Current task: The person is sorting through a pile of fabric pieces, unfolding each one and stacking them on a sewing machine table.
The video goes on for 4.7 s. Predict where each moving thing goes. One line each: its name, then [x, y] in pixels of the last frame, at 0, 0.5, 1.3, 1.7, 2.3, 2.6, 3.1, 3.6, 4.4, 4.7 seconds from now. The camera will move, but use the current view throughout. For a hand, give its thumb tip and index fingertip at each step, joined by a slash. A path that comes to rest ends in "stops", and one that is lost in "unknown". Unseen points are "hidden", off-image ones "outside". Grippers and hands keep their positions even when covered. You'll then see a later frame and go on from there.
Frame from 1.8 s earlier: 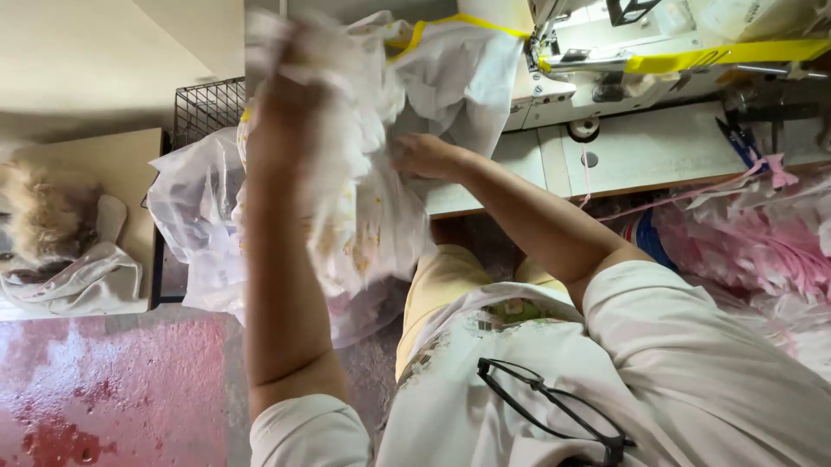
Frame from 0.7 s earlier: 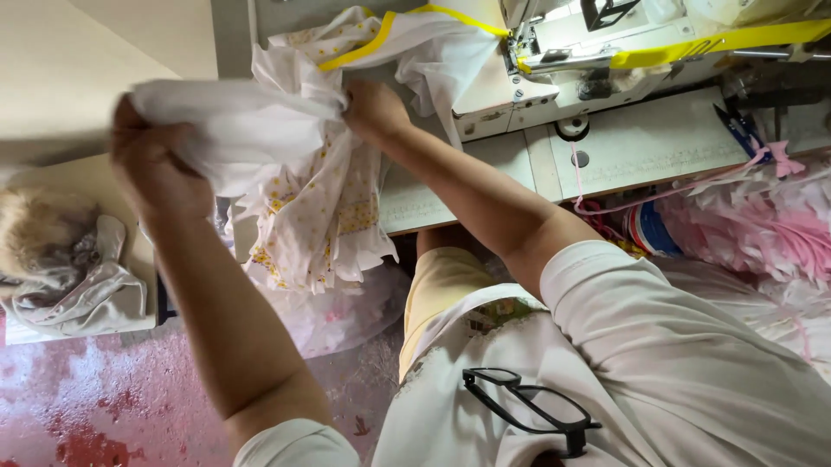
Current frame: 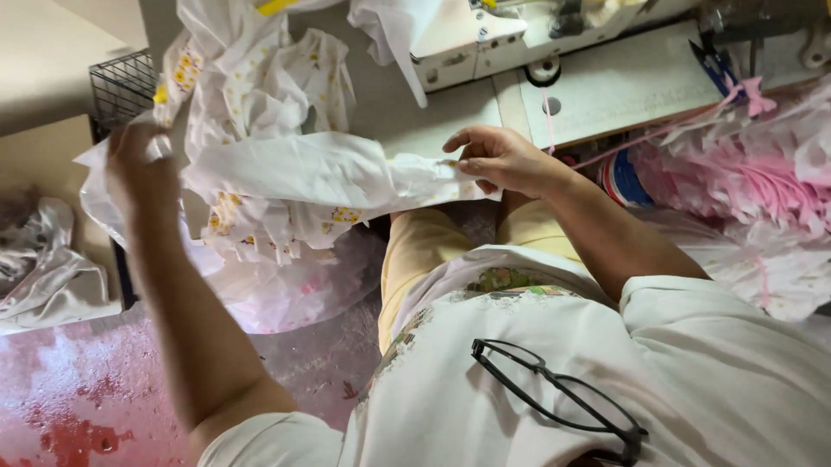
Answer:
white yellow-dotted garment piece: [325, 171] [407, 105] [379, 148] [351, 109] [391, 157] [413, 81] [453, 79] [459, 74] [448, 44] [421, 14]
left hand: [165, 167]/[175, 132] [277, 116]/[286, 109] [374, 121]/[379, 119] [261, 115]/[270, 120] [373, 102]/[379, 89] outside [461, 35]/[467, 25] [465, 55]/[471, 16] [434, 92]/[431, 69] [367, 37]/[359, 18]
right hand: [459, 164]/[445, 153] [564, 126]/[558, 101] [486, 176]/[475, 161] [463, 161]/[453, 123] [465, 196]/[447, 165] [465, 159]/[444, 127] [486, 115]/[483, 124] [510, 122]/[506, 125] [505, 121]/[500, 127] [502, 130]/[498, 135]

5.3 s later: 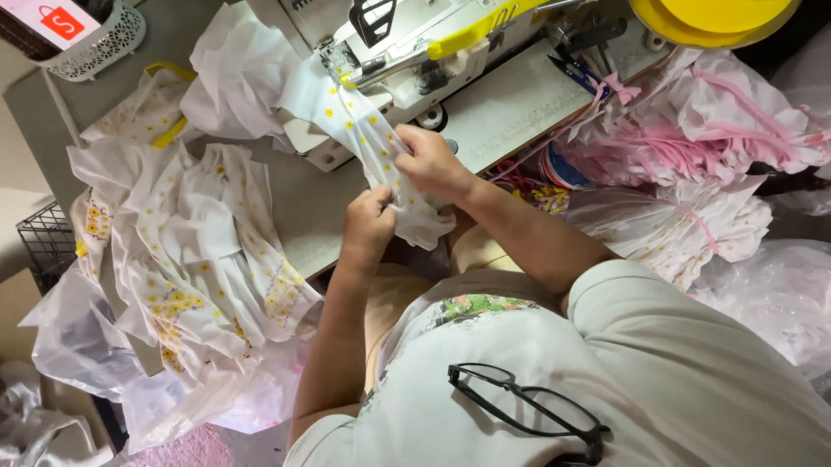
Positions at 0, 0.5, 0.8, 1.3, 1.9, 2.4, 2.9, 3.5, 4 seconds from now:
white yellow-dotted garment piece: [331, 117] [361, 137] [346, 146] [324, 117] [250, 68] [254, 56] [383, 172] [264, 211] [308, 195]
left hand: [386, 213]/[390, 200] [392, 220]/[386, 199] [351, 217]/[349, 192] [294, 74]/[285, 49] [307, 81]/[296, 49] [241, 99]/[241, 81] [361, 228]/[353, 220] [310, 263]/[302, 224] [341, 149]/[342, 114]
right hand: [400, 158]/[401, 158] [399, 128]/[399, 131] [399, 157]/[398, 169] [402, 163]/[403, 176] [367, 130]/[356, 113] [375, 144]/[362, 122] [460, 182]/[473, 185] [317, 216]/[313, 206] [369, 202]/[371, 201]

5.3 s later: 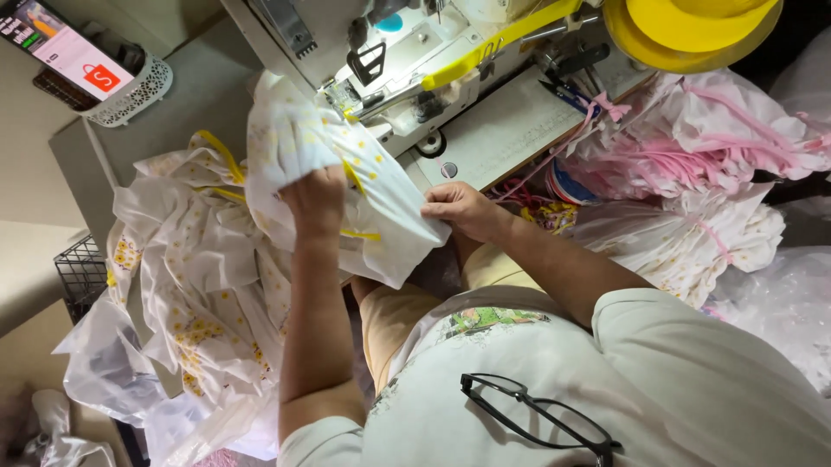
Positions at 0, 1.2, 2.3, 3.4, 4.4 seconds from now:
white yellow-dotted garment piece: [344, 175] [353, 180] [275, 174] [188, 161] [188, 161]
white yellow-dotted garment piece: hidden hidden [226, 260] [122, 359] [365, 227]
left hand: [330, 151]/[316, 123] [361, 253]/[365, 244] [230, 292]/[228, 263] unknown
right hand: [422, 208]/[427, 214] [412, 192]/[407, 169] [275, 166]/[262, 144] [240, 274]/[212, 276] [420, 202]/[420, 208]

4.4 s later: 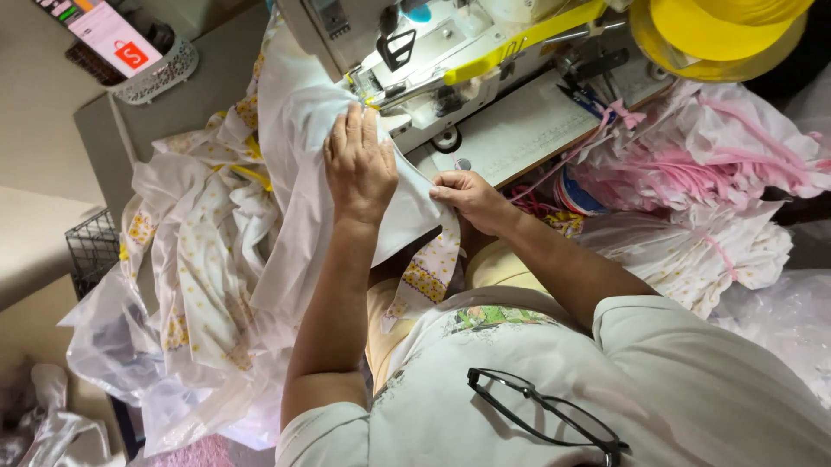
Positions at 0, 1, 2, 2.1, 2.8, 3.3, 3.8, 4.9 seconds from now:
white yellow-dotted garment piece: [377, 214] [341, 146] [378, 169] [374, 169] [336, 145] [298, 108] [270, 88] [365, 219]
left hand: [383, 139]/[366, 109] [398, 212]/[389, 200] [393, 250]/[408, 241] [382, 247]/[395, 233] [317, 103]/[309, 90] [349, 131]/[340, 101] [298, 72]/[283, 46] [374, 234]/[385, 237]
right hand: [431, 194]/[431, 199] [416, 183]/[414, 189] [412, 168]/[412, 177] [416, 174]/[416, 184] [404, 173]/[405, 182] [394, 161]/[386, 141] [381, 144]/[373, 122] [351, 215]/[351, 207]

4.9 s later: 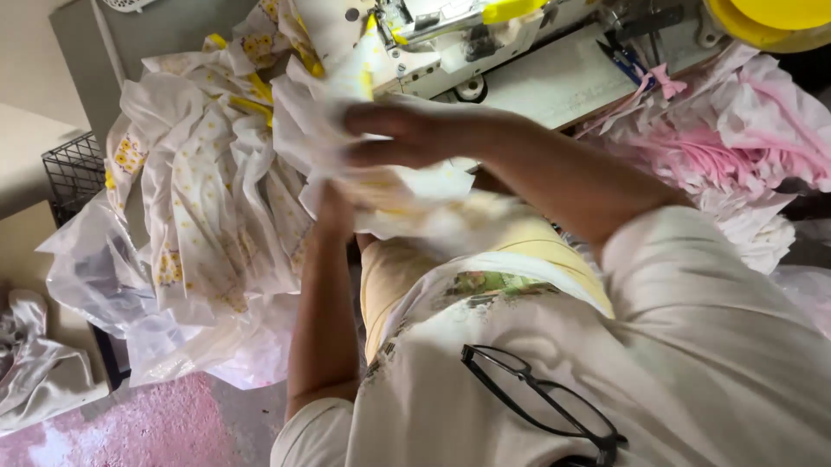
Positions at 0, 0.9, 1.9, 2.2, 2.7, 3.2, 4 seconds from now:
white yellow-dotted garment piece: [377, 169] [345, 133] [372, 97] [363, 97] [376, 99] [380, 117] [352, 103]
left hand: [381, 187]/[391, 192] [361, 90]/[379, 61] [406, 149]/[411, 131] [389, 112]/[376, 73] [367, 77]/[355, 45] [367, 194]/[353, 192] [352, 151]/[350, 114]
right hand: [369, 159]/[369, 150] [401, 149]/[391, 152] [457, 132]/[458, 139] [453, 158]/[456, 168] [428, 144]/[434, 147] [444, 133]/[442, 136] [430, 119]/[419, 93]

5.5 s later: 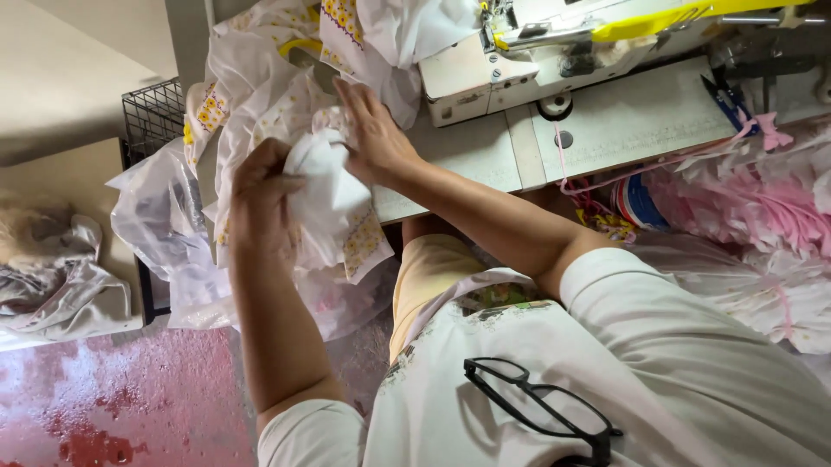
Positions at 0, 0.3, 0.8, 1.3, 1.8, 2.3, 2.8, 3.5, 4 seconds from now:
white yellow-dotted garment piece: [325, 188] [241, 191] [353, 182] [353, 183] [416, 132] [430, 140] [435, 129] [433, 91] [433, 90]
left hand: [297, 185]/[295, 165] [149, 182]/[136, 158] [334, 200]/[339, 184] [353, 164]/[352, 144] [434, 79]/[431, 39] [482, 100]/[487, 58] [495, 85]/[490, 47] [374, 135]/[371, 96] [485, 165]/[477, 122]
right hand: [341, 157]/[337, 81] [351, 148]/[333, 130] [487, 213]/[481, 210] [450, 218]/[449, 195] [472, 166]/[466, 148] [520, 171]/[509, 172] [526, 163]/[523, 172] [500, 143]/[497, 145] [516, 142]/[515, 147]

